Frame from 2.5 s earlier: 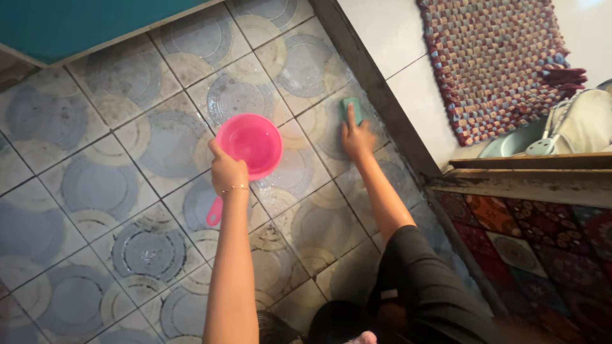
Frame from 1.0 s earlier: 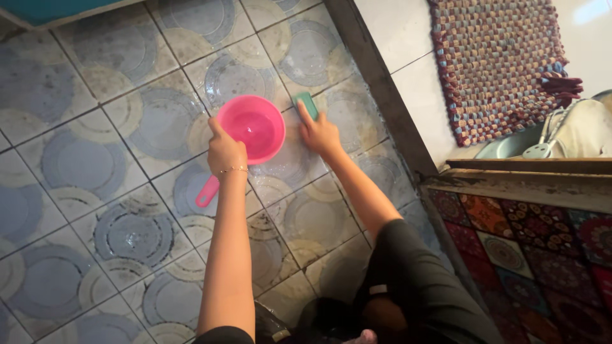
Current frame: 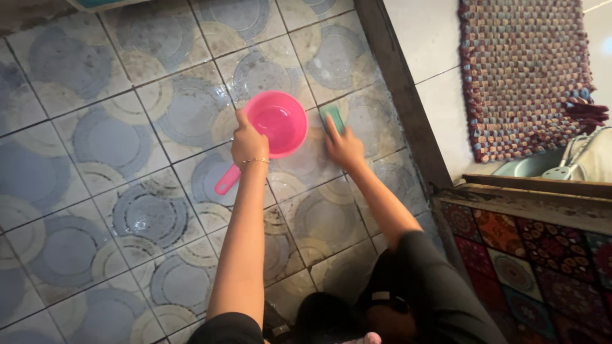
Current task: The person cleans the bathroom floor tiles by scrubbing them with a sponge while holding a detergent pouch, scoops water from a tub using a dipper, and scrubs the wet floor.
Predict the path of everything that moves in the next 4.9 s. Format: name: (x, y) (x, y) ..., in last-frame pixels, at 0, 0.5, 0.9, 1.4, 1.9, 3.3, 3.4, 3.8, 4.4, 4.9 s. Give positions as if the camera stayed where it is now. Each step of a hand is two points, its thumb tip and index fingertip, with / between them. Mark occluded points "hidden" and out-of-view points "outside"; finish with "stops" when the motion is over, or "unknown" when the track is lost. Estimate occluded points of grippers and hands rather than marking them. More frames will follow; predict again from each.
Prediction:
pink plastic water dipper: (274, 124) (276, 125) (271, 123) (274, 123) (274, 123) (291, 122) stops
green scrub brush: (333, 120) (329, 114) (338, 134) (347, 130) (355, 140) (374, 151) (373, 133) (381, 146) (377, 127) (382, 116)
left hand: (254, 134)/(240, 114) (257, 134)/(243, 114) (256, 133)/(240, 114) (258, 132)/(242, 113) (258, 132)/(243, 113) (273, 128)/(261, 106) stops
right hand: (327, 141)/(328, 119) (322, 133)/(324, 110) (335, 151)/(335, 130) (343, 148)/(343, 127) (350, 159)/(352, 138) (367, 169)/(372, 147) (364, 150)/(369, 128) (371, 157)/(377, 136) (368, 143)/(375, 122) (372, 134)/(379, 111)

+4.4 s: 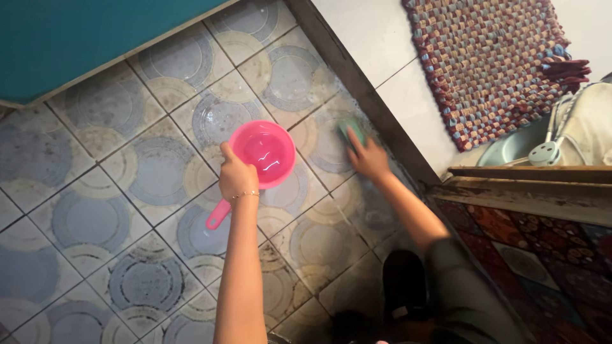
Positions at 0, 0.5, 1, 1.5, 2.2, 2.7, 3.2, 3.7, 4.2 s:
green scrub brush: (352, 134) (354, 121) (353, 107) (352, 106) (365, 129) (355, 137) (359, 129) (349, 187) (351, 226)
right hand: (348, 151)/(348, 129) (350, 141)/(350, 118) (354, 128)/(348, 106) (349, 126)/(351, 101) (359, 151)/(363, 127) (351, 154)/(351, 131) (352, 148)/(357, 123) (350, 207)/(346, 186) (354, 246)/(346, 226)

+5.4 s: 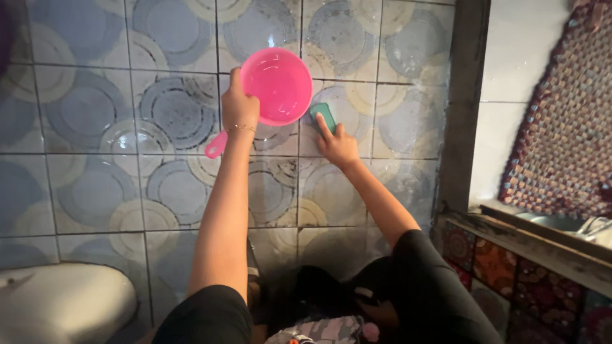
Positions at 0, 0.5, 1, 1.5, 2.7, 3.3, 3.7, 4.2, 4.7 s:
pink plastic water dipper: (274, 87) (279, 89) (279, 88) (285, 85) (278, 87) (261, 93) (256, 89) (287, 93) (343, 110)
green scrub brush: (322, 118) (342, 114) (351, 128) (375, 147) (298, 151) (346, 142) (297, 150) (298, 151) (356, 174)
left hand: (246, 97)/(241, 71) (249, 98)/(249, 72) (250, 100)/(249, 73) (255, 96)/(255, 71) (249, 98)/(247, 71) (229, 105)/(224, 77) (224, 103)/(219, 75) (253, 96)/(255, 69) (313, 104)/(320, 80)
right hand: (321, 142)/(318, 125) (333, 136)/(338, 116) (343, 150)/(347, 129) (366, 165)/(370, 145) (305, 167)/(293, 152) (355, 165)/(343, 148) (307, 168)/(289, 155) (307, 171)/(291, 159) (352, 191)/(348, 173)

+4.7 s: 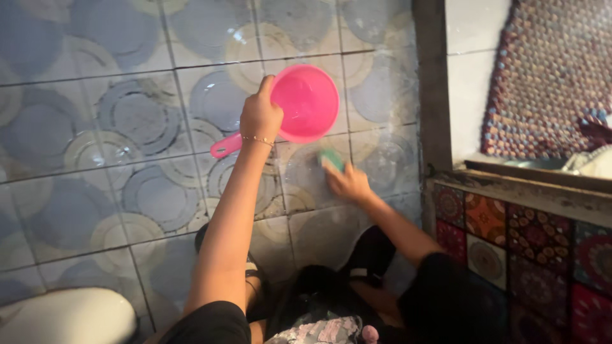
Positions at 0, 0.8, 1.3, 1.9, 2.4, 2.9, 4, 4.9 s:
pink plastic water dipper: (301, 103) (294, 89) (286, 93) (282, 88) (308, 97) (316, 95) stops
green scrub brush: (332, 162) (298, 197) (297, 198) (309, 159) (353, 148) (355, 140) (366, 116) (381, 131)
left hand: (270, 103)/(271, 77) (265, 95)/(266, 70) (262, 102)/(254, 79) (259, 98)/(250, 72) (284, 105)/(278, 82) (291, 102)/(280, 74) (294, 99)/(289, 76) (296, 96)/(290, 74)
right hand: (332, 180)/(323, 164) (306, 215)/(290, 201) (310, 205)/(295, 193) (313, 182)/(300, 166) (344, 165)/(346, 144) (347, 158)/(348, 138) (355, 140)/(363, 118) (369, 150)/(376, 128)

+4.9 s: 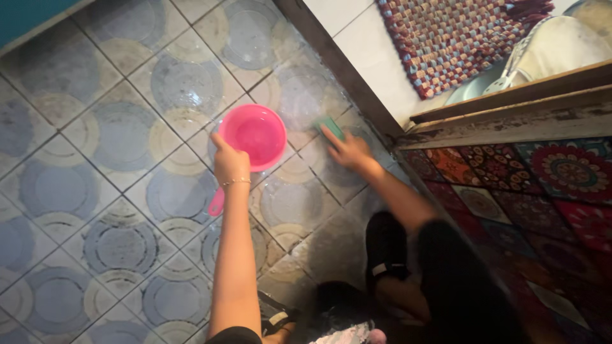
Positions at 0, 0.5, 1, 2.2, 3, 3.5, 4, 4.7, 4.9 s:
pink plastic water dipper: (251, 138) (253, 138) (254, 136) (261, 135) (259, 138) (258, 138) (264, 129) (279, 18) (260, 31)
green scrub brush: (330, 129) (330, 128) (335, 113) (354, 110) (360, 118) (344, 111) (337, 112) (313, 151) (320, 132)
left hand: (232, 150)/(216, 136) (234, 151)/(218, 137) (235, 149)/(219, 135) (240, 146)/(227, 132) (238, 146)/(227, 134) (238, 148)/(227, 136) (241, 138)/(229, 122) (297, 41)/(317, 31) (288, 58)/(296, 45)
right hand: (331, 150)/(324, 130) (329, 149)/(323, 127) (333, 134)/(331, 113) (350, 130)/(353, 106) (356, 139)/(360, 116) (342, 133)/(347, 111) (331, 136)/(332, 112) (315, 173)/(308, 150) (321, 152)/(316, 126)

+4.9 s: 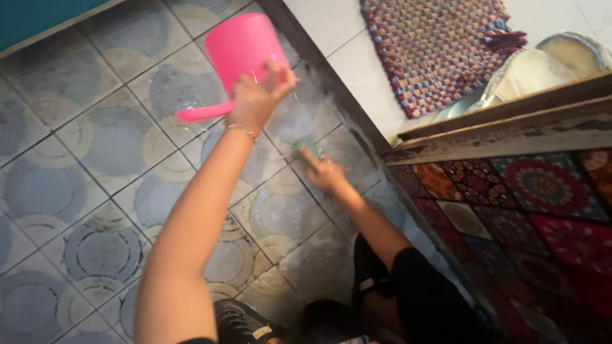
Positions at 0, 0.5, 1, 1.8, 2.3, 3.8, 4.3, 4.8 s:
pink plastic water dipper: (248, 55) (204, 166) (219, 160) (205, 159) (207, 158) (205, 166) (192, 177) (144, 208)
green scrub brush: (308, 152) (323, 143) (311, 132) (300, 169) (341, 137) (263, 127) (245, 139) (221, 135)
left hand: (274, 81)/(282, 70) (188, 175)/(175, 151) (197, 172)/(185, 150) (192, 177)/(168, 159) (193, 175)/(170, 158) (188, 180)/(169, 168) (172, 195)/(148, 177) (129, 231)/(103, 219)
right hand: (309, 171)/(304, 146) (318, 162)/(317, 139) (303, 153)/(305, 128) (307, 183)/(300, 154) (329, 155)/(340, 127) (265, 150)/(257, 124) (246, 160)/(234, 134) (230, 155)/(211, 134)

